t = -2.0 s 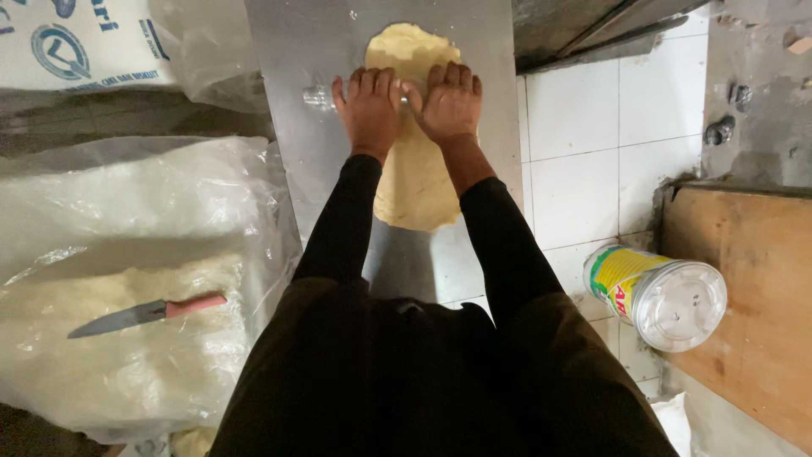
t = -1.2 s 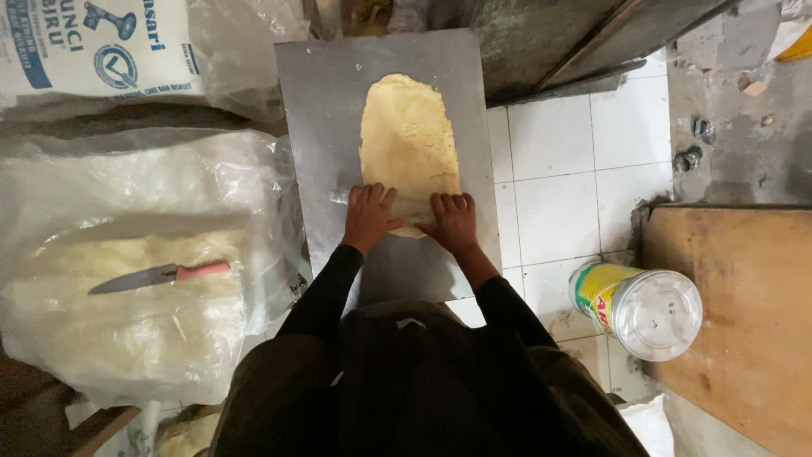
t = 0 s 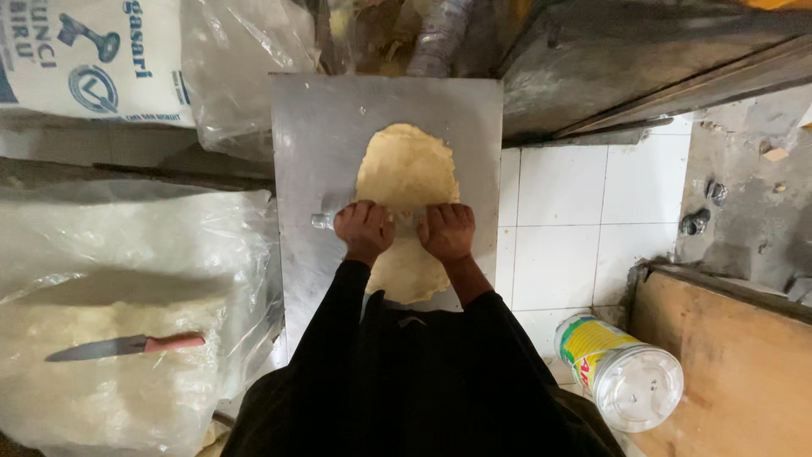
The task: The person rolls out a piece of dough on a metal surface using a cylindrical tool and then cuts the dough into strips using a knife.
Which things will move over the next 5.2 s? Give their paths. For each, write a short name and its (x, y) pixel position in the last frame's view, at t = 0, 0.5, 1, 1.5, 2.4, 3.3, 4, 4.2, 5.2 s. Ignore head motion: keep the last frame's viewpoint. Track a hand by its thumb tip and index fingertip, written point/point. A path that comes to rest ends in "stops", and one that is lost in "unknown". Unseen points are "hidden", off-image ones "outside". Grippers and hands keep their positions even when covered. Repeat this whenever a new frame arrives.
clear glass bottle: (391, 222) (384, 204) (379, 174) (382, 153) (385, 161) (429, 265) (430, 223) (429, 221) (432, 158)
left hand: (388, 212)/(382, 212) (380, 186)/(376, 186) (382, 161)/(378, 160) (385, 139)/(380, 139) (395, 169)/(373, 148) (423, 271)/(416, 250) (416, 203)/(412, 205) (417, 198)/(412, 199) (413, 136)/(407, 141)
right hand: (421, 219)/(429, 207) (416, 183)/(426, 184) (417, 159)/(427, 161) (418, 137)/(430, 142) (399, 176)/(427, 147) (449, 266)/(461, 249) (459, 210)/(464, 208) (453, 215)/(463, 209) (464, 147)/(474, 147)

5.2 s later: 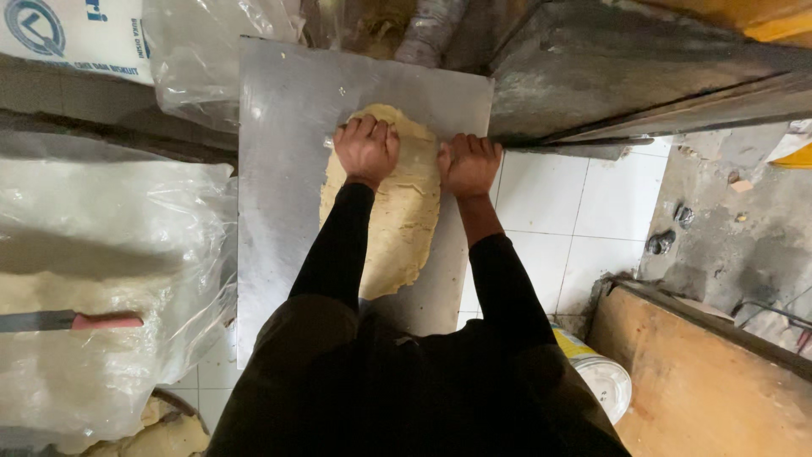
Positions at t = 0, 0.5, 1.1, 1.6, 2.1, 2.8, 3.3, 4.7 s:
clear glass bottle: (410, 154) (416, 126) (406, 185) (390, 265) (342, 283) (328, 219) (343, 154) (381, 247)
left hand: (392, 128)/(384, 133) (391, 85)/(385, 94) (394, 187)/(378, 166) (372, 274)/(361, 247) (324, 290)/(311, 269) (303, 200)/(298, 200) (312, 124)/(310, 127) (375, 260)/(358, 231)
right hand: (444, 146)/(455, 147) (458, 97)/(466, 103) (420, 196)/(449, 168) (406, 286)/(422, 253) (357, 296)/(366, 270) (337, 236)/(362, 205) (352, 172)/(383, 142) (394, 266)/(408, 236)

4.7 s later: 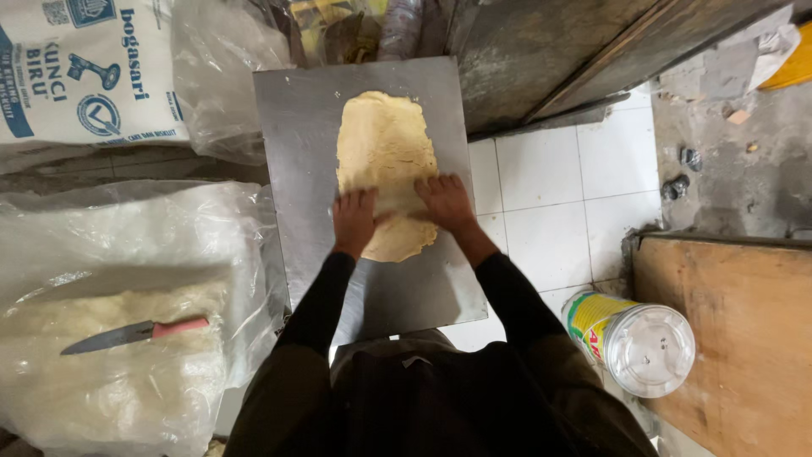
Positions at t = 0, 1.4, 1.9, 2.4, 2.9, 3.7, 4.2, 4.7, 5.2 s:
clear glass bottle: (397, 201) (386, 185) (391, 221) (399, 250) (383, 264) (349, 249) (349, 201) (351, 178) (349, 177)
left hand: (394, 214)/(374, 191) (378, 188)/(368, 178) (384, 225)/(374, 211) (390, 266)/(377, 239) (366, 285)/(362, 259) (343, 264)/(329, 238) (335, 194)/(330, 194) (334, 156)/(332, 165) (340, 156)/(329, 161)
right hand: (412, 217)/(418, 183) (409, 162)/(412, 139) (418, 214)/(426, 192) (424, 264)/(432, 232) (418, 277)/(415, 245) (372, 264)/(374, 228) (360, 216)/(373, 185) (362, 195)/(378, 162) (376, 198)/(377, 159)

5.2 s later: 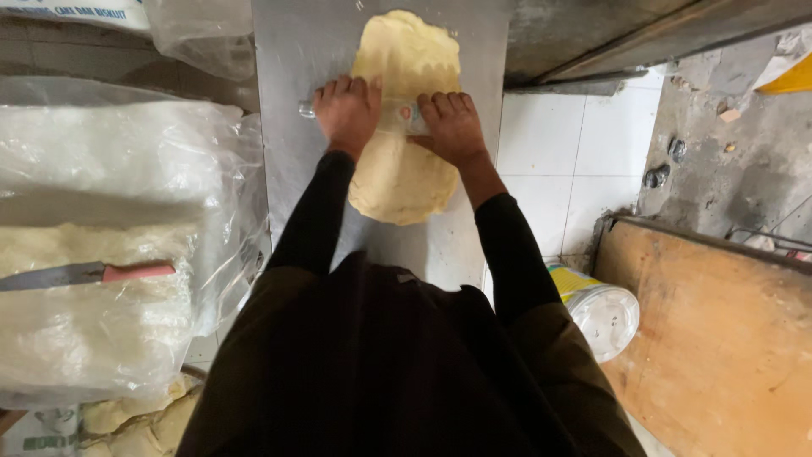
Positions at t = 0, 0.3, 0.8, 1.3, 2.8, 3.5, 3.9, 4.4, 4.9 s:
clear glass bottle: (384, 113) (410, 177) (442, 134) (446, 86) (437, 75) (440, 10) (422, 104) (411, 194) (407, 243)
left hand: (377, 84)/(361, 88) (407, 186)/(395, 151) (422, 137)/(418, 125) (421, 78)/(412, 87) (404, 71)/(399, 68) outside (392, 88)/(382, 66) (380, 180)/(368, 159) (385, 233)/(369, 206)
right hand: (410, 143)/(422, 98) (430, 192)/(448, 162) (457, 132)/(469, 119) (461, 89)/(472, 86) (447, 79)/(462, 71) outside (430, 125)/(460, 102) (420, 202)/(445, 159) (440, 224)/(431, 210)

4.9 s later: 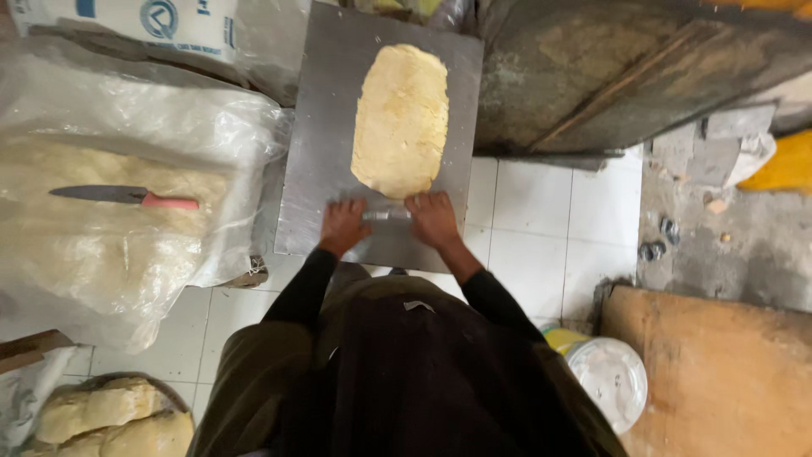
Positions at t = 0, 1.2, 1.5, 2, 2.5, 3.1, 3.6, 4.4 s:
clear glass bottle: (386, 215) (138, 138) (130, 156) (125, 141) (139, 138) stops
flat oval sheet of dough: (401, 122) (401, 122) (401, 122) (401, 122) (401, 125) (392, 130) (404, 119) (392, 146)
left hand: (371, 227)/(360, 202) (164, 132)/(141, 159) (202, 167)/(170, 171) (183, 132)/(151, 130) (372, 108)/(362, 88) (384, 78)/(379, 73) (388, 66)/(389, 65) (318, 222)/(328, 215)
right hand: (419, 217)/(411, 201) (380, 204)/(406, 172) (378, 211)/(402, 180) (392, 194)/(407, 178) (433, 120)/(451, 120) (418, 111)/(435, 105) (435, 105)/(439, 101) (425, 237)/(416, 227)

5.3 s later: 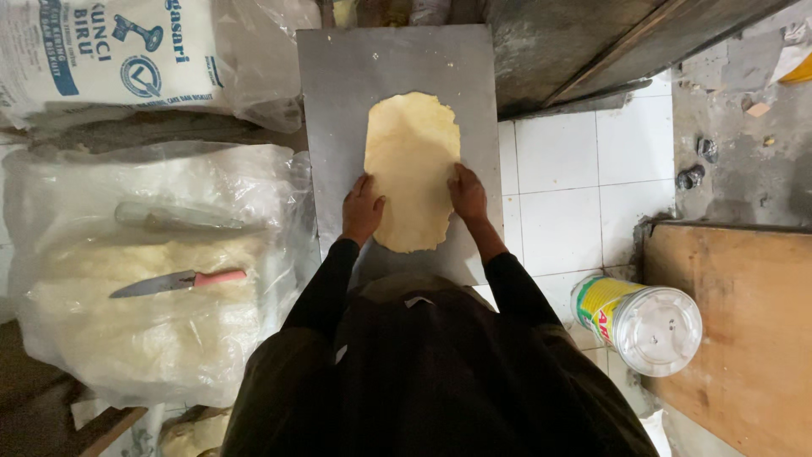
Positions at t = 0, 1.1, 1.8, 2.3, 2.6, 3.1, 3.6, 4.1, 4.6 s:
knife with pink handle: (180, 281) (162, 283) (187, 293) (413, 195) (446, 196) (410, 191) (417, 180) (417, 179) (431, 188)
left hand: (384, 199)/(369, 175) (190, 271)/(175, 294) (218, 294)/(219, 287) (425, 237)/(424, 227) (418, 243)/(398, 231) (419, 241)/(386, 229) (437, 237)/(400, 230) (453, 218)/(407, 221) (456, 210)/(408, 211)
right hand: (450, 178)/(459, 162) (403, 229)/(402, 211) (403, 238)/(400, 229) (432, 226)/(418, 228) (450, 217)/(450, 217) (435, 202)/(430, 194) (436, 184)/(426, 174) (435, 180)/(431, 176) (450, 186)/(445, 183)

